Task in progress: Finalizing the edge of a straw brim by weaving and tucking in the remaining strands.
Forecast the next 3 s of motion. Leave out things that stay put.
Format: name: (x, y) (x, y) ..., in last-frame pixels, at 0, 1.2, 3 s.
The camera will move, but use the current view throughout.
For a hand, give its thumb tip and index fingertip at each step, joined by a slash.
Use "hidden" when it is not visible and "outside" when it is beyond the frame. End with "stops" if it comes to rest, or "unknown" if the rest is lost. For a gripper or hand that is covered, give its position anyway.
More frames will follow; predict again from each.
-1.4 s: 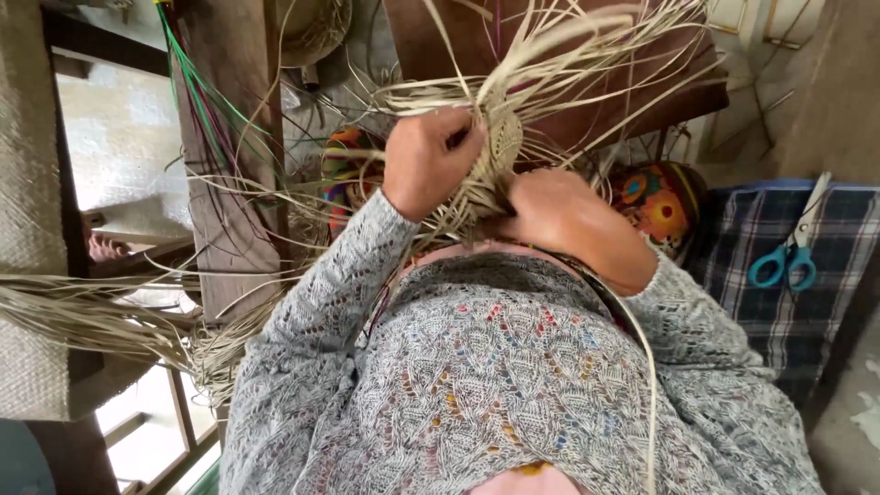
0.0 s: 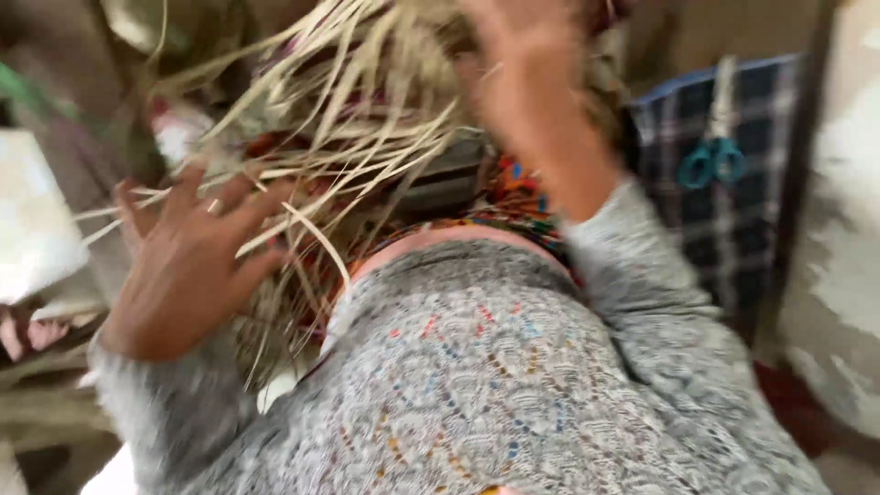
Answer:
left hand: (297, 249)/(298, 176) (426, 200)/(469, 183) (403, 128)/(421, 72)
right hand: (465, 61)/(458, 1) (581, 168)/(565, 155) (464, 78)/(431, 84)

